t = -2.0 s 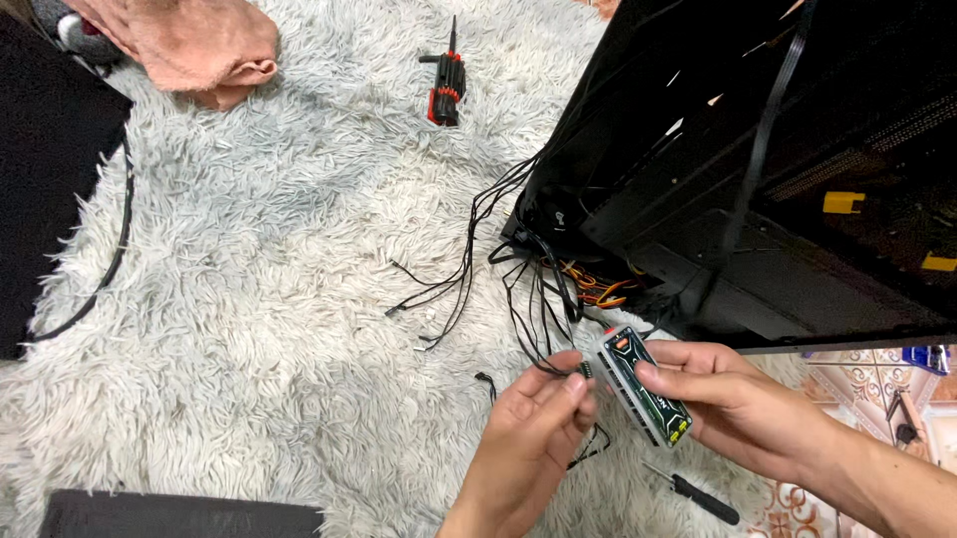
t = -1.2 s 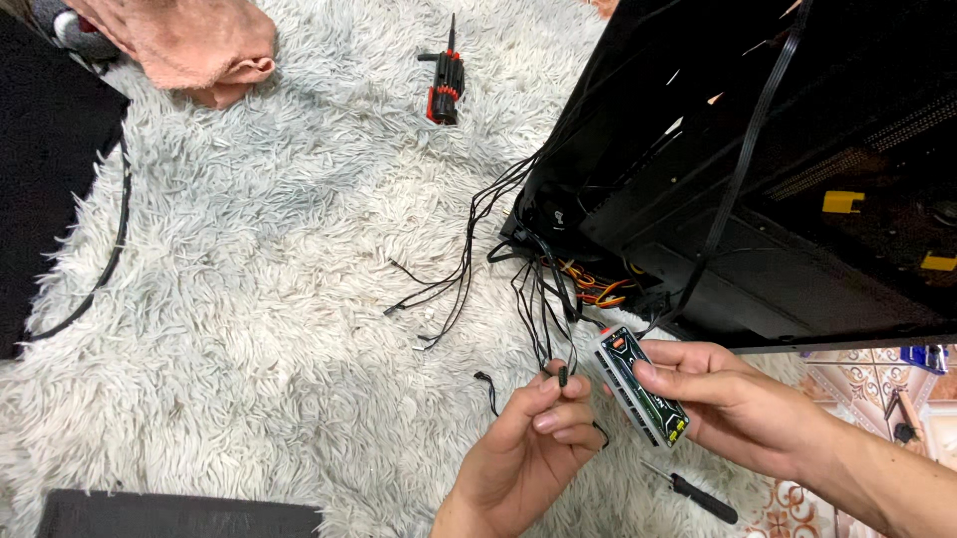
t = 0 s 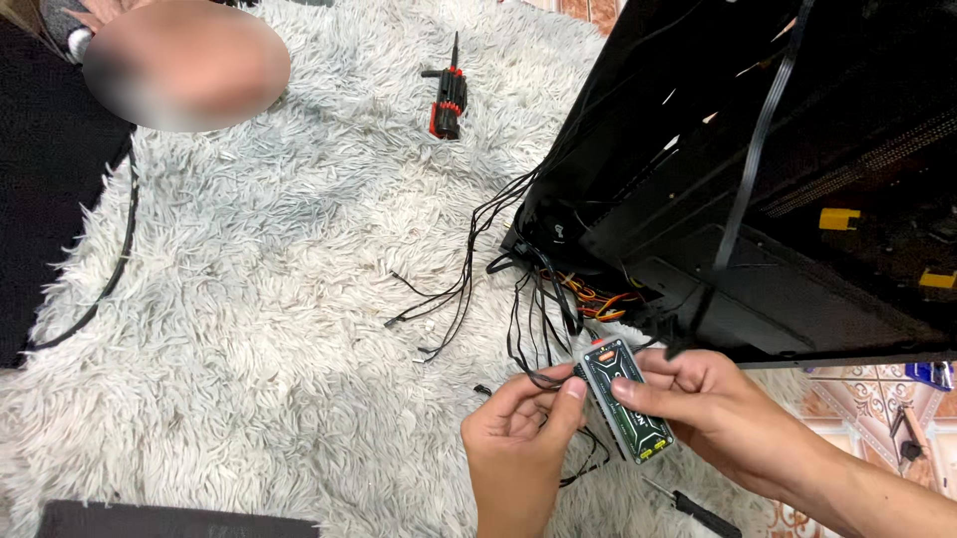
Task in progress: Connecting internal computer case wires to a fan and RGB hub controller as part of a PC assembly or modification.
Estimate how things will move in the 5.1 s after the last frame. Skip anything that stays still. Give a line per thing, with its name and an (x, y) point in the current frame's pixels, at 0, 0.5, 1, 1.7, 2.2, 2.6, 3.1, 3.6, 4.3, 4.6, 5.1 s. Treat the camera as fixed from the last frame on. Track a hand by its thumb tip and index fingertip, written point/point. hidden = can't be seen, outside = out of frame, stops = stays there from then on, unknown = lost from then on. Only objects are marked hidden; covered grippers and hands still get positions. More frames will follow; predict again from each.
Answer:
fan and RGB hub controller: (625, 400) (626, 401) (624, 402) (626, 405) (629, 403) (631, 405) (629, 405) (612, 398) (615, 397) (614, 398) (596, 403)
thin black fan cable: (517, 351) (515, 349) (515, 348) (512, 348) (514, 348) (511, 350) (510, 350) (532, 335) (503, 347) (495, 343) (493, 345)
left hand: (579, 386)/(571, 373) (581, 385)/(573, 371) (576, 387)/(570, 371) (573, 381)/(569, 366) (576, 380)/(574, 371) (577, 385)/(577, 374) (578, 387)/(576, 380) (538, 364)/(553, 388) (548, 368)/(544, 366) (555, 371)/(556, 358) (553, 364)/(556, 356)
right hand: (618, 391)/(593, 390) (614, 388)/(588, 386) (614, 390)/(580, 379) (615, 391)/(590, 385) (615, 387)/(585, 384) (616, 391)/(602, 398) (617, 394)/(583, 381) (608, 385)/(588, 376) (615, 380)/(583, 384) (610, 384)/(587, 371) (595, 400)/(608, 382)

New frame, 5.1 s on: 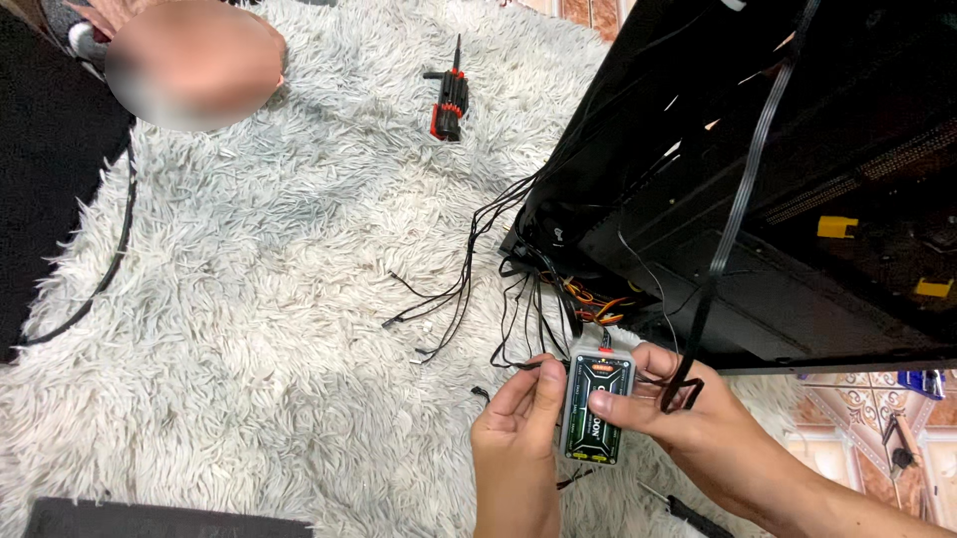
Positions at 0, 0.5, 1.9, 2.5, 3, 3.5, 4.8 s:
fan and RGB hub controller: (597, 407) (597, 406) (602, 404) (612, 391) (681, 454) (590, 460) (683, 402)
thin black fan cable: (499, 347) (500, 346) (509, 300) (512, 335) (519, 381) stops
thin black fan cable: (576, 474) (576, 474) (576, 474) (576, 474) (576, 474) (493, 389) (550, 400)
left hand: (555, 367)/(557, 359) (557, 366)/(560, 355) (574, 370)/(570, 383) (584, 398)/(578, 364) (487, 320)/(530, 321) (490, 339)/(474, 324) (583, 372)/(566, 365)
right hand: (596, 404)/(609, 386) (596, 401)/(597, 371) (594, 390)/(597, 373) (607, 380)/(588, 353) (661, 446)/(636, 426) (586, 454)/(573, 437) (679, 375)/(658, 380)

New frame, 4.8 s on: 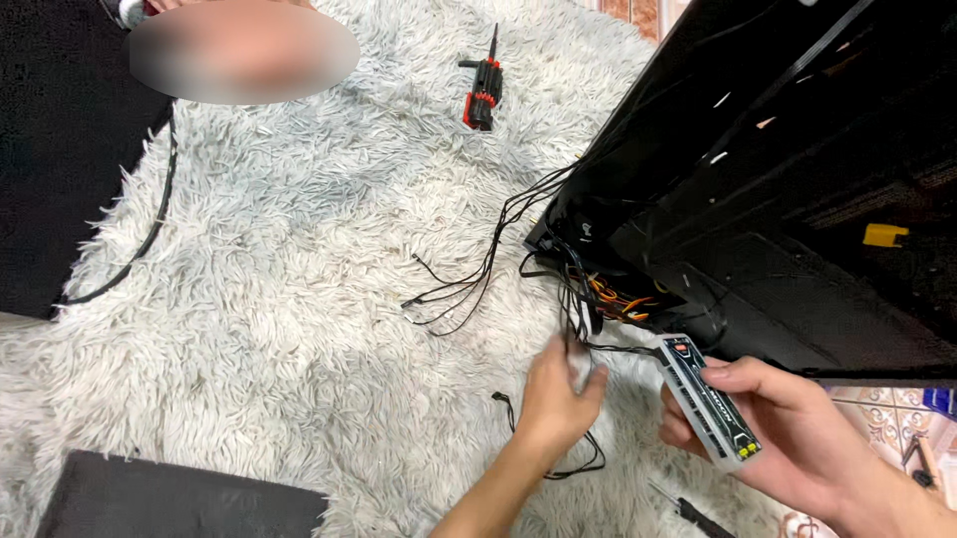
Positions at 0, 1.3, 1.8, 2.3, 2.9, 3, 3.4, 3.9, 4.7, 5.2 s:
fan and RGB hub controller: (707, 400) (660, 436) (668, 434) (641, 431) (637, 437) stops
thin black fan cable: (576, 389) hidden (535, 414) (497, 385) (503, 395) (503, 394) (495, 389) (489, 392) (496, 388) (497, 390)
right hand: (705, 373)/(682, 378) (656, 420)/(627, 408) (662, 418)/(645, 416) (638, 427)/(597, 405) (635, 437)/(595, 408) (634, 436)/(595, 403) (636, 435)/(596, 411) (630, 428)/(594, 406) stops

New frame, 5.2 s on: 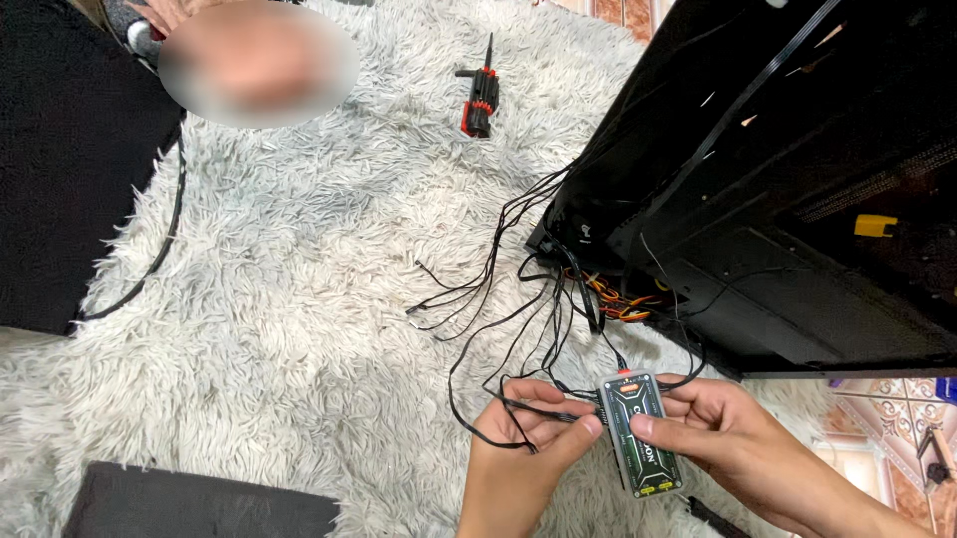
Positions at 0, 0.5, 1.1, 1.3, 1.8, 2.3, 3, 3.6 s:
left hand: (592, 422)/(561, 403) (585, 416)/(567, 407) (589, 412)/(588, 403) (586, 408)/(587, 399) (580, 397)/(584, 396) (585, 400)/(587, 399) (606, 429)/(595, 432) (599, 445)/(599, 430)
right hand: (631, 427)/(594, 401) (636, 422)/(602, 407) (630, 424)/(601, 388) (627, 424)/(604, 389) (626, 423)/(609, 387) (627, 423)/(626, 395) (630, 441)/(612, 414) (627, 443)/(597, 435)

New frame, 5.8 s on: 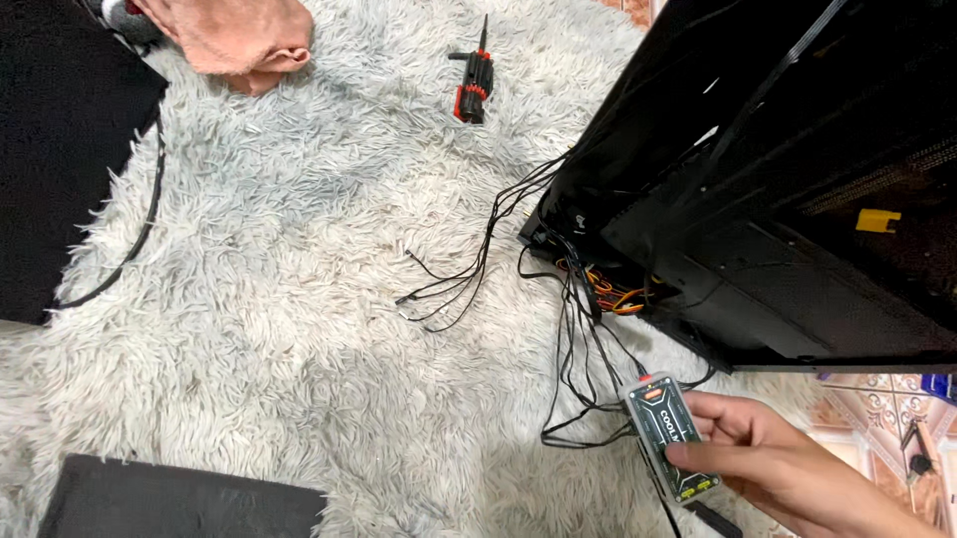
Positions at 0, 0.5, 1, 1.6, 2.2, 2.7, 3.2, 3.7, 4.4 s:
fan and RGB hub controller: (670, 436) (648, 468) (653, 462) (656, 467) (670, 483) (713, 466) (683, 486) (674, 433) (649, 382)
thin black fan cable: hidden hidden (552, 429) (552, 429) (571, 438) (577, 449) (570, 438) (579, 419) (578, 415)
right hand: (662, 455)/(628, 421) (646, 449)/(627, 460) (648, 447)/(662, 477) (652, 445)/(671, 478) (660, 456)/(686, 484) (701, 445)/(669, 436) (677, 465)/(658, 456) (683, 431)/(674, 429) (680, 414)/(667, 404)

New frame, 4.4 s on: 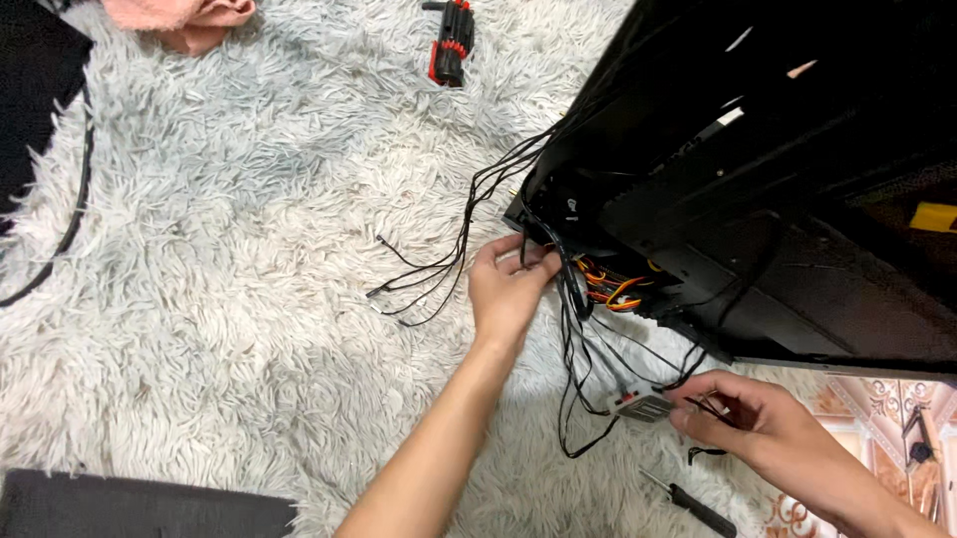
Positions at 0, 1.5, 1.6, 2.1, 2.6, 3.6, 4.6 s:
fan and RGB hub controller: (644, 405) (622, 372) stops
thick flat black power cable bundle: (571, 273) (571, 273) (571, 273) (571, 273) (567, 269) (559, 275) (511, 252)
left hand: (556, 257)/(523, 239) (561, 237)/(527, 218) (569, 227)/(529, 219) (552, 243)/(524, 225) (561, 245)/(550, 242) (551, 275)/(539, 227) (483, 277)/(486, 278)
right hand: (676, 419)/(662, 405) (679, 411)/(669, 382) (682, 409)/(671, 382) (691, 405)/(680, 382) (663, 413)/(642, 407) (648, 410)/(632, 415) (690, 409)/(671, 410)

